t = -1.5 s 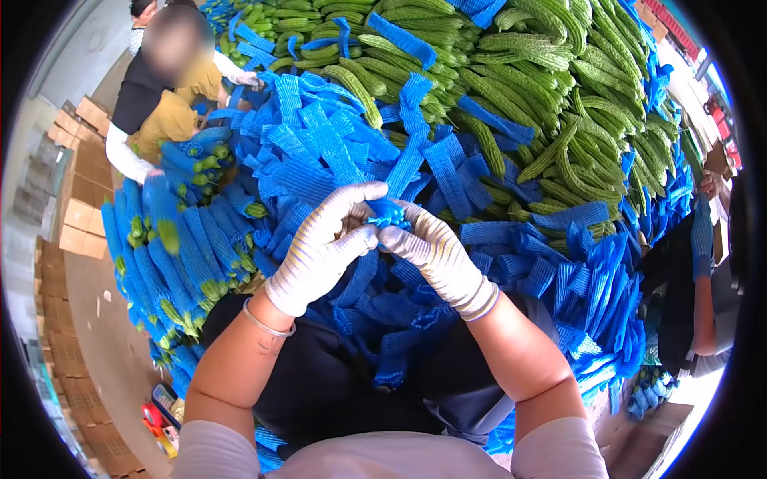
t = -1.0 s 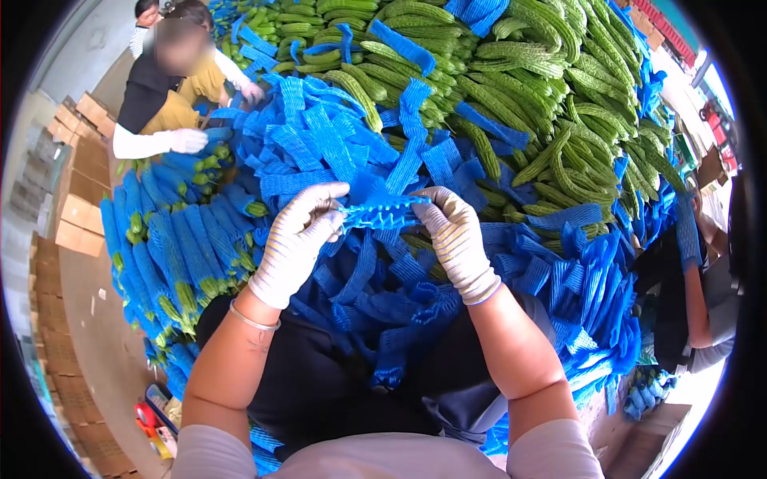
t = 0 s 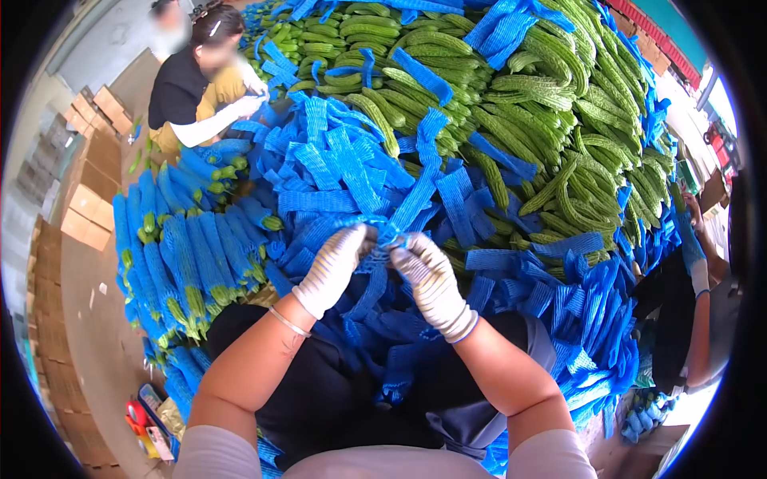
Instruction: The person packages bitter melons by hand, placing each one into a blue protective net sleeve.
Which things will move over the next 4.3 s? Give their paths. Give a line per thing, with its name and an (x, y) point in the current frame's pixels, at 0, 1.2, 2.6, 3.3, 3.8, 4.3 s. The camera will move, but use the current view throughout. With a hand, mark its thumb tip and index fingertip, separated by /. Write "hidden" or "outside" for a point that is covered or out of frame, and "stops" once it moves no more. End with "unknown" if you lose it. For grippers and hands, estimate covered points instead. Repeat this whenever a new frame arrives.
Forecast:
blue foam net sleeve: (374, 230) (301, 242) (312, 257) (314, 289) (327, 263) (398, 230)
green bitter melon: hidden hidden (444, 189) (419, 251) (369, 185) (396, 233)
left hand: (358, 233)/(376, 234) (325, 212)/(336, 198) (335, 209)/(349, 196) (338, 235)/(354, 224) (361, 224)/(370, 213) (370, 272)/(386, 252)
right hand: (394, 254)/(388, 249) (422, 259)/(421, 262) (447, 236)/(446, 203) (426, 269)/(394, 231) (376, 233)/(372, 206) (438, 177)/(439, 183)

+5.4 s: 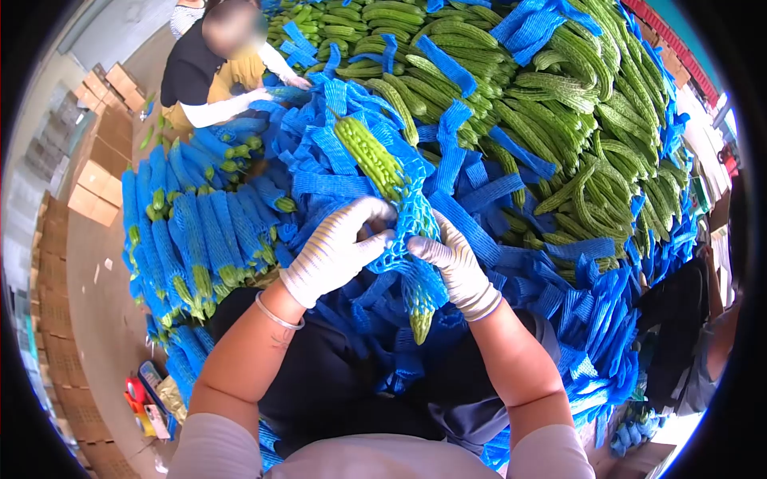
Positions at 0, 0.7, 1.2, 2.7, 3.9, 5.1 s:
blue foam net sleeve: (413, 245) (375, 213) (328, 220) (241, 457) (249, 462) hidden
green bitter melon: (399, 216) (377, 225) (332, 224) (233, 452) (242, 457) hidden
left hand: (391, 238)/(391, 224) (338, 188)/(365, 189) (299, 162)/(329, 165) (231, 444)/(217, 440) (241, 448)/(214, 448) (378, 227)/(379, 219)
right hand: (412, 244)/(407, 208) (380, 273)/(408, 202) outside (276, 432)/(258, 415) (420, 281)/(418, 271) (397, 254)/(400, 217)

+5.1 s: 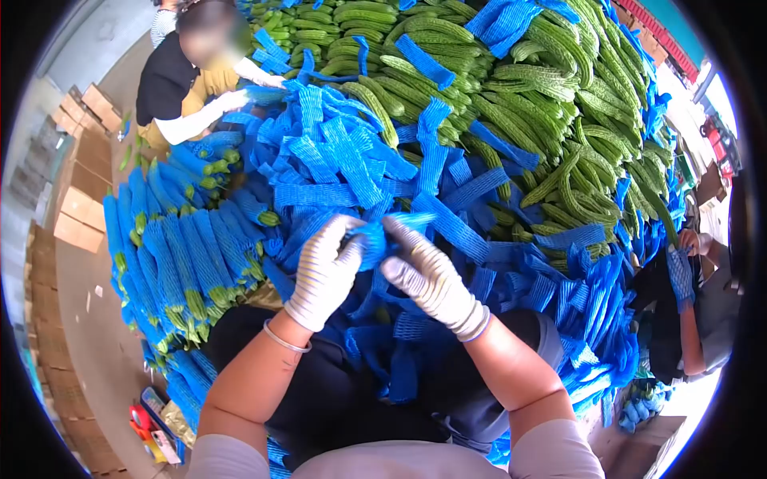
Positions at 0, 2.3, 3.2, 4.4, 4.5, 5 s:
blue foam net sleeve: (379, 237) (299, 245) (310, 260) (312, 289) (328, 291) (342, 283)
green bitter melon: hidden hidden hidden (405, 245) (408, 241) (376, 183)
left hand: (365, 241)/(366, 232) (327, 166)/(336, 155) (352, 206)/(349, 187) (384, 269)/(379, 218) (392, 261)/(390, 220) (367, 215)/(364, 197)
right hand: (387, 268)/(386, 227) (429, 255)/(428, 255) (431, 278)/(440, 262) (412, 262)/(401, 226) (413, 260)/(398, 222) (382, 246)/(377, 237)

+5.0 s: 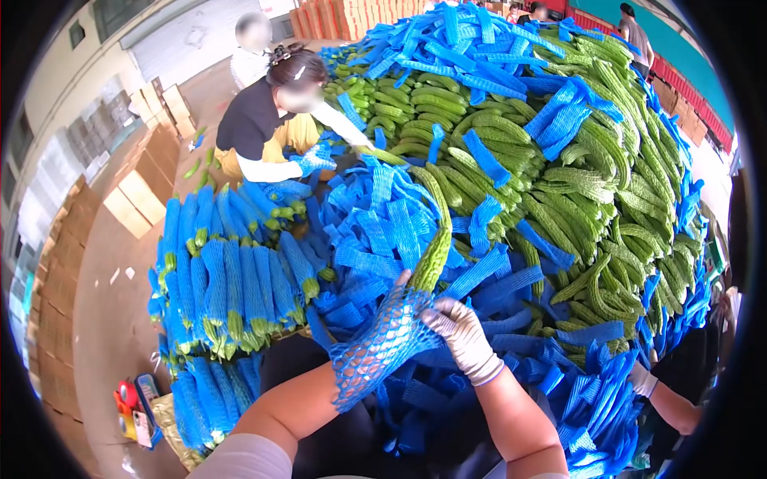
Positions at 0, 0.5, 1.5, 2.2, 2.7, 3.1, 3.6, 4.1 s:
blue foam net sleeve: (383, 341) (451, 313) (182, 368) outside hidden hidden hidden hidden
green bitter melon: (429, 266) (449, 317) (184, 372) outside hidden hidden hidden hidden
blue foam net sleeve: hidden hidden hidden hidden hidden (438, 356) (433, 320) (435, 317)
left hand: (416, 291)/(416, 275) (406, 347)/(415, 333) (151, 344)/(186, 331) outside (177, 453)/(168, 449) (224, 358)/(231, 336) (432, 360)/(428, 353) (429, 341)/(426, 336)
right hand: (426, 317)/(422, 310) (492, 272)/(492, 274) (469, 290)/(461, 277) (457, 327)/(455, 320) (427, 382)/(431, 367) (429, 385)/(432, 377) (442, 362)/(451, 331) (438, 352)/(437, 312)

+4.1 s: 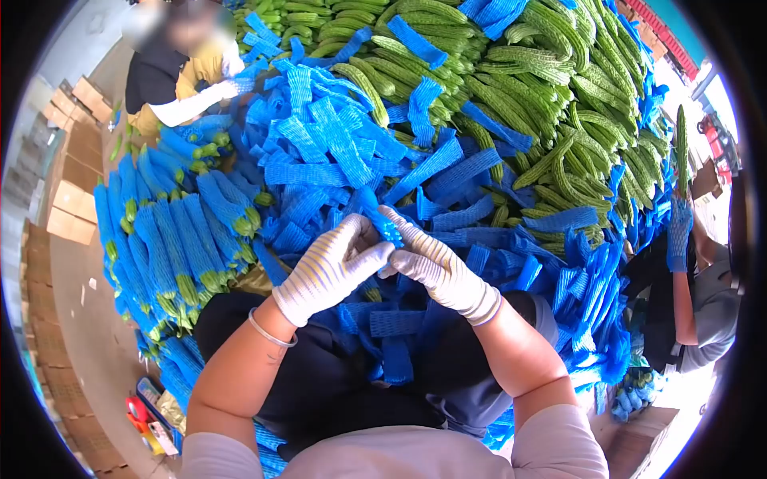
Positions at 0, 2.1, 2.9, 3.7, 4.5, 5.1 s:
blue foam net sleeve: (381, 219) (317, 216) (296, 219) (302, 246) (323, 262) (428, 208)
green bitter melon: hidden hidden hidden (399, 219) (365, 170) (429, 218)
left hand: (381, 250)/(376, 244) (329, 170)/(360, 152) (321, 173)/(342, 153) (373, 253)/(389, 195) (355, 203)/(371, 203) (392, 268)/(398, 231)
right hand: (394, 263)/(384, 212) (321, 309)/(318, 308) (414, 248)/(416, 240) (414, 233)/(404, 199) (373, 226)/(365, 216) (466, 162)/(465, 164)

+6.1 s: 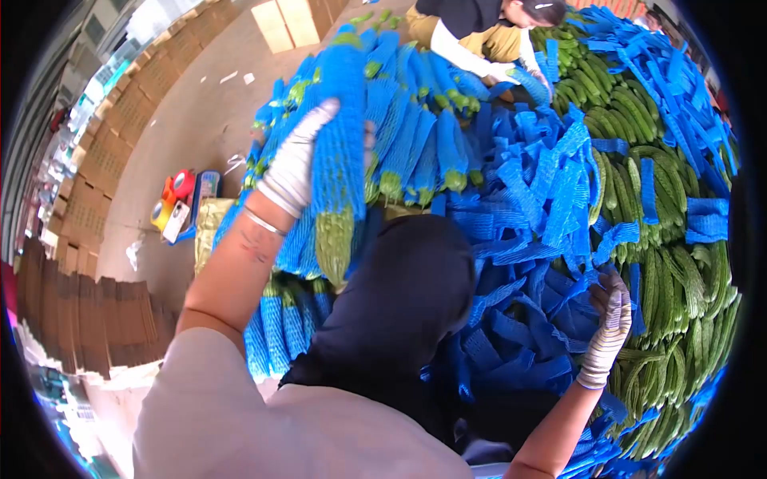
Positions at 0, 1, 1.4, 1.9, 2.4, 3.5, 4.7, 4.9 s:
blue foam net sleeve: (339, 138) (198, 316) hidden hidden hidden hidden hidden hidden
green bitter melon: (339, 156) (198, 310) hidden hidden hidden hidden hidden hidden
blue foam net sleeve: hidden hidden hidden hidden (584, 275) (595, 275) (538, 219) (526, 226)
left hand: (332, 104)/(366, 124) (208, 334)/(191, 324) (209, 282)/(206, 275) (552, 247)/(573, 234) (573, 285)/(572, 272) (582, 315)/(599, 310) (584, 187)/(588, 189) (568, 196)/(571, 197)
right hand: (619, 293)/(611, 274) (571, 315)/(574, 312) (536, 340)/(542, 332) (493, 323)/(508, 315) (586, 288)/(582, 286) (586, 292)/(588, 286) (517, 298)/(509, 296) (520, 317)/(523, 314)

